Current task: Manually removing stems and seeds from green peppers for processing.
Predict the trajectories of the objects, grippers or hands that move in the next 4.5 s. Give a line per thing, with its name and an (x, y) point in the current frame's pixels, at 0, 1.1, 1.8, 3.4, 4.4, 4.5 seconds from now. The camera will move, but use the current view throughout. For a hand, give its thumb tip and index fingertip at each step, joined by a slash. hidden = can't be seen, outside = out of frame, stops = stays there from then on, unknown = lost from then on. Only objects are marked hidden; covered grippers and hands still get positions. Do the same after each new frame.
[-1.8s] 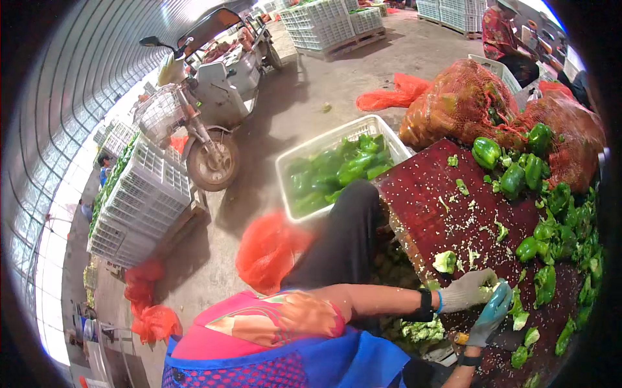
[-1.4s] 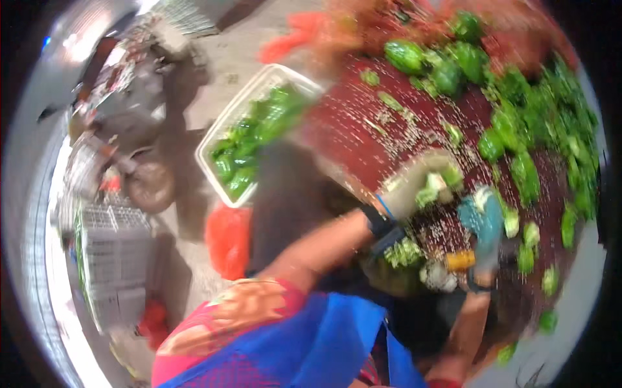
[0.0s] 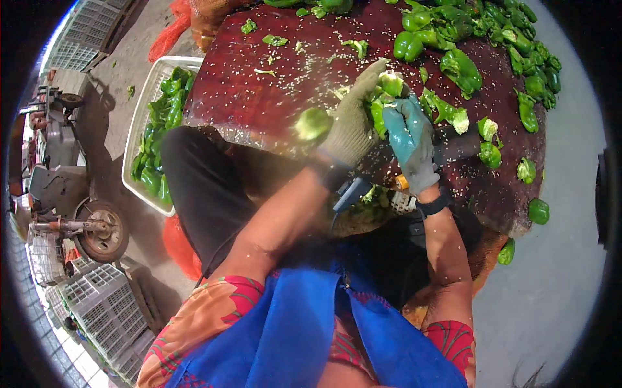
torn green pepper piece with core: (386, 97) (407, 102) (393, 106) hidden hidden hidden
pale green pepper top: (313, 124) (313, 124) (313, 124) (313, 124) (321, 129) (325, 131)
left hand: (381, 81)/(388, 65) (411, 111)/(409, 109) (399, 117)/(403, 112) (161, 85)/(153, 72) (327, 114)/(317, 106) (330, 118)/(321, 112)
right hand: (390, 114)/(389, 108) (428, 106)/(411, 83) (421, 95)/(415, 65) (392, 166)/(379, 165) (356, 151)/(339, 148) (353, 148)/(335, 145)

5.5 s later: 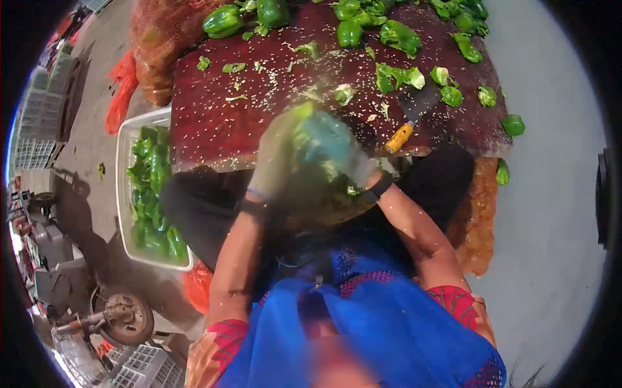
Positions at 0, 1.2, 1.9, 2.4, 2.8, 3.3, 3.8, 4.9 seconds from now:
pale green pepper top: (303, 121) (318, 110) (319, 111) (336, 104) (338, 107) (328, 106) (326, 105) (315, 142)
left hand: (303, 122)/(305, 116) (314, 107)/(311, 108) (299, 97)/(312, 105) (318, 101)/(321, 106) (323, 113)/(321, 108) (320, 120)/(311, 107) (324, 113)/(318, 109) (320, 129)/(320, 113)
right hand: (314, 128)/(303, 117) (323, 115)/(314, 106) (328, 103)/(316, 99) (351, 103)/(342, 99) (335, 110)/(330, 103) (329, 111)/(326, 106) (316, 102)/(312, 95) (375, 92)/(360, 73)

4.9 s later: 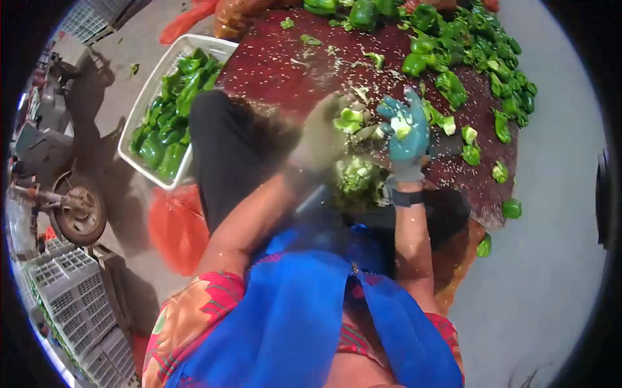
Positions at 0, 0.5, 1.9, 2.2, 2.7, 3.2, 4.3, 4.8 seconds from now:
pale green pepper top: (349, 120) (360, 106) hidden hidden hidden hidden hidden hidden
left hand: (359, 112)/(362, 102) (357, 88)/(365, 80) (257, 22)/(268, 25) (367, 64)/(377, 58) (303, 27)/(310, 21) (391, 96)/(405, 85) (251, 24)/(258, 22) (277, 54)/(278, 38)
right hand: (413, 109)/(407, 92) (412, 86)/(408, 67) (410, 186)/(395, 180) (443, 117)/(424, 106) (476, 120)/(463, 105) (491, 131)/(484, 117) (488, 135)/(476, 120) (479, 128)/(472, 115)

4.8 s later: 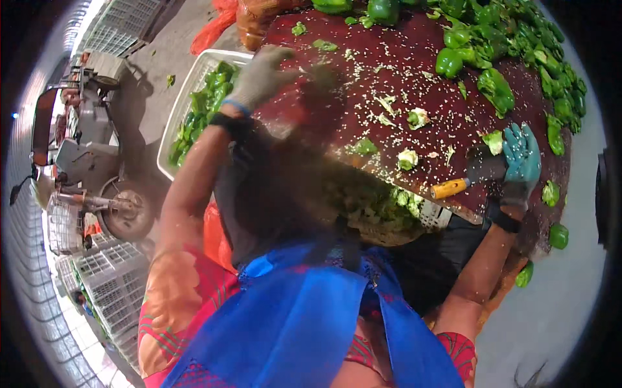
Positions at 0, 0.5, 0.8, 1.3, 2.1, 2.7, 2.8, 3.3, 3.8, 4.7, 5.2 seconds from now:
long green pepper piece with core: (494, 142) (494, 142) (496, 140) hidden hidden (464, 112) (468, 119) (459, 135) (477, 121) (462, 112) (458, 100)
left hand: (288, 69)/(288, 50) (304, 90)/(305, 78) (246, 68)/(250, 59) (374, 83)/(375, 72) (471, 131)/(480, 118) (458, 103)/(461, 115) (454, 133)/(460, 117) (474, 118)/(468, 117) (450, 97)/(455, 102) (451, 99)/(455, 107) (454, 113)/(457, 105)
right hand: (529, 142)/(522, 124) (521, 147)/(518, 134) (490, 141)/(500, 128) (477, 129)/(477, 117) (479, 150)/(484, 155) (466, 127)/(485, 96) (459, 126)/(475, 92) (464, 127)/(458, 96) (488, 119)/(493, 90) (476, 111)/(452, 107) (467, 108)/(455, 95)

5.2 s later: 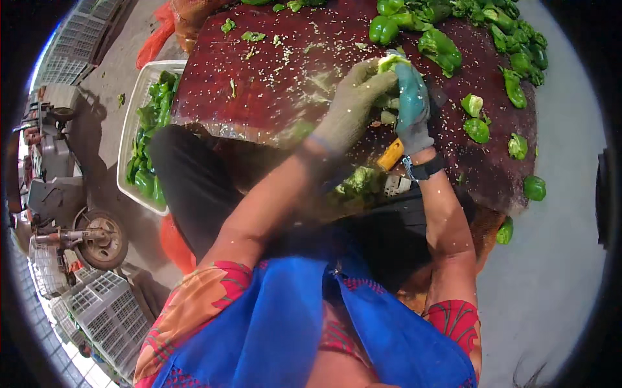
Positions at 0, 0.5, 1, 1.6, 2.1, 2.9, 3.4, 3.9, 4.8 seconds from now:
yellow-handled knife: (404, 136) (404, 136) (404, 136) (404, 136) (404, 136) (404, 136) (414, 128) (417, 130) (409, 124)
long green pepper piece with core: (393, 64) (374, 65) (382, 71) (380, 129) (380, 129) (380, 129) (380, 129) (380, 129) hidden
left hand: (387, 77)/(392, 68) (382, 76)/(381, 68) (354, 64)/(369, 60) (353, 73)/(353, 66) (373, 76)/(370, 76) (119, 105)/(117, 102) (238, 25)/(238, 17) (316, 89)/(322, 75) (265, 78)/(257, 66)
right hand: (404, 70)/(391, 60) (381, 77)/(379, 61) (391, 80)/(388, 55) (413, 64)/(400, 54) (494, 81)/(481, 63) (423, 129)/(419, 134) (422, 158)/(430, 167) (415, 144)/(423, 153) (423, 137)/(423, 117)

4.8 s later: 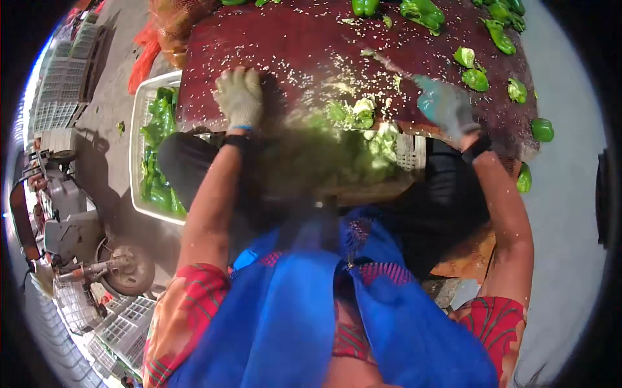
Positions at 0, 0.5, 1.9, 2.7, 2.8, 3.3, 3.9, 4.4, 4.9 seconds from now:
yellow-handled knife: (413, 82) (427, 105) (392, 146) (513, 97) (503, 96) (509, 114) (509, 114) hidden hidden
green pepper top with white core: (465, 57) (465, 57) (465, 57) (470, 58) (466, 55) (460, 45) (395, 64) (355, 73) (349, 82)
left hand: (264, 67)/(254, 58) (356, 86)/(351, 66) (285, 57)/(286, 51) (459, 64)/(473, 52) (461, 66)/(469, 53) (454, 51)/(457, 49) (393, 60)/(397, 63) (348, 67)/(354, 70) (345, 80)/(346, 74)
right hand: (429, 95)/(424, 77) (440, 130)/(437, 112) (394, 146)/(382, 149) (510, 107)/(504, 107) (500, 104)/(494, 106) (497, 76)/(500, 66) (403, 50)/(382, 49) (362, 52)/(344, 55) (360, 64)/(344, 60)

